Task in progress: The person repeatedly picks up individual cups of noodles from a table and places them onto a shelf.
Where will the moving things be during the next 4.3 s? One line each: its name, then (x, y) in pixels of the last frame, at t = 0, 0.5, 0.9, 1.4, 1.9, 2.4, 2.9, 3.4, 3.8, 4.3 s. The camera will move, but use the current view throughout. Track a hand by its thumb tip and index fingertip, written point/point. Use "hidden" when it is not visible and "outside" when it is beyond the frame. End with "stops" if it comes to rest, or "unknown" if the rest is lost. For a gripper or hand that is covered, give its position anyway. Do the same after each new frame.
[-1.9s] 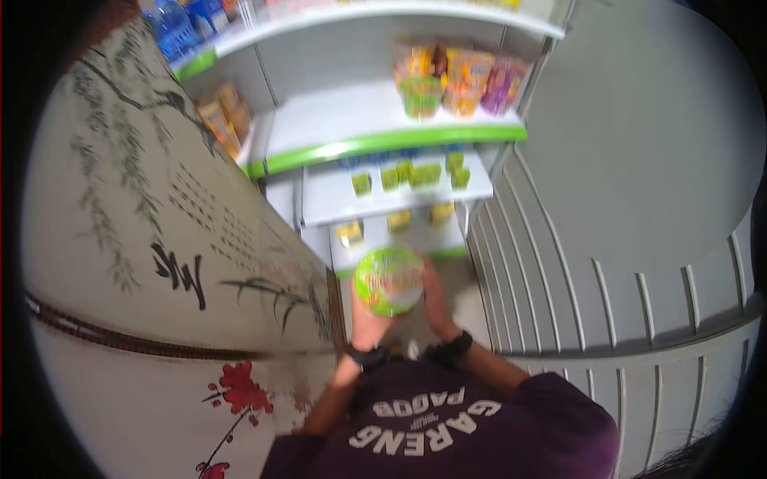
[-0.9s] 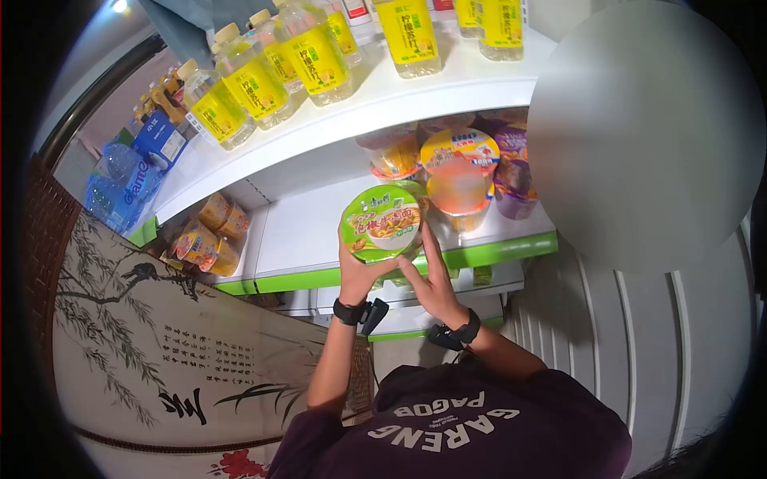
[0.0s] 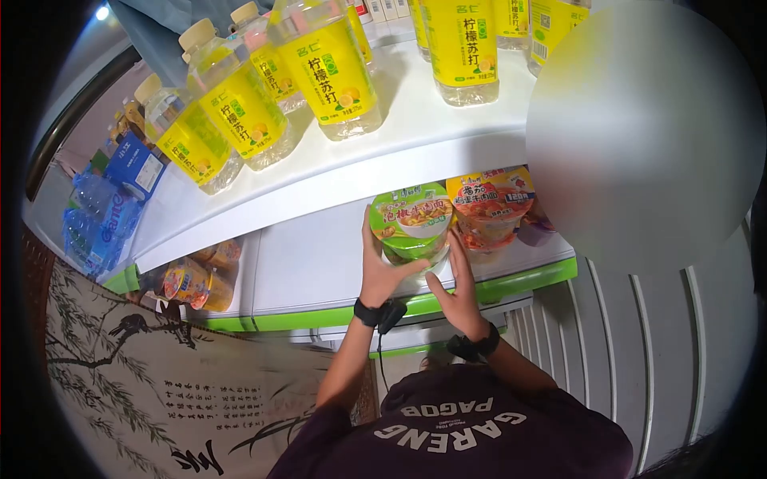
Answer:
green instant noodle cup: (411, 219) (426, 222) stops
left hand: (429, 263)/(378, 207) (417, 307)/(399, 283) (373, 331)/(363, 319) (345, 420)/(337, 415) outside outside unknown
right hand: (428, 275)/(451, 234) (421, 302)/(426, 275) (403, 312)/(398, 293) (336, 412)/(324, 405) outside outside unknown

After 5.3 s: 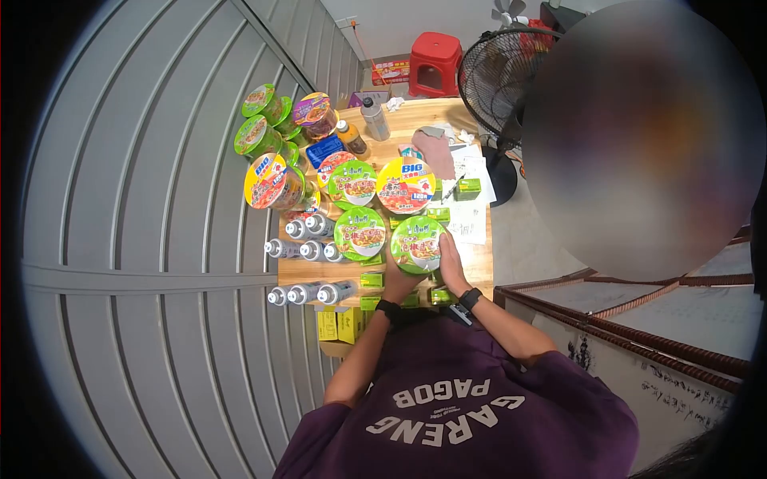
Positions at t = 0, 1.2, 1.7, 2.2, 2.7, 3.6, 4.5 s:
green instant noodle cup: (418, 244) (454, 372) outside outside outside outside outside
left hand: (431, 270)/(399, 237) (431, 390)/(459, 349) outside outside outside outside outside
right hand: (443, 236)/(438, 227) (478, 396)/(487, 375) outside outside outside outside outside

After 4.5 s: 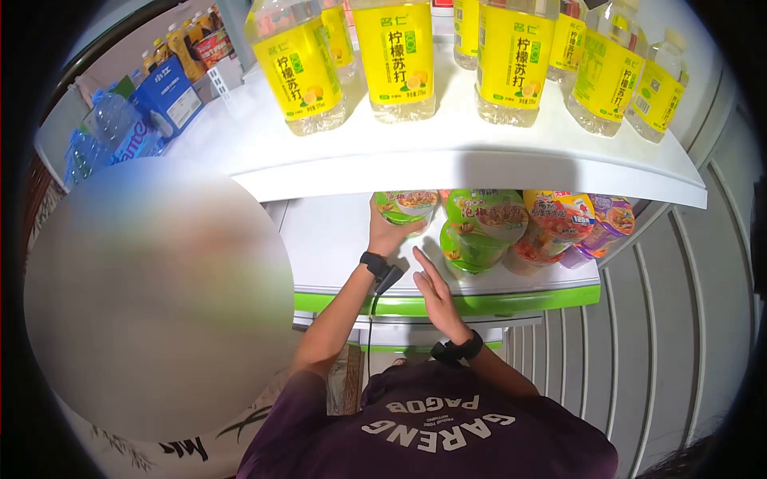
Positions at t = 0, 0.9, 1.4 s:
left hand: (426, 223)/(392, 191) (427, 212)/(406, 184) (417, 218)/(383, 182)

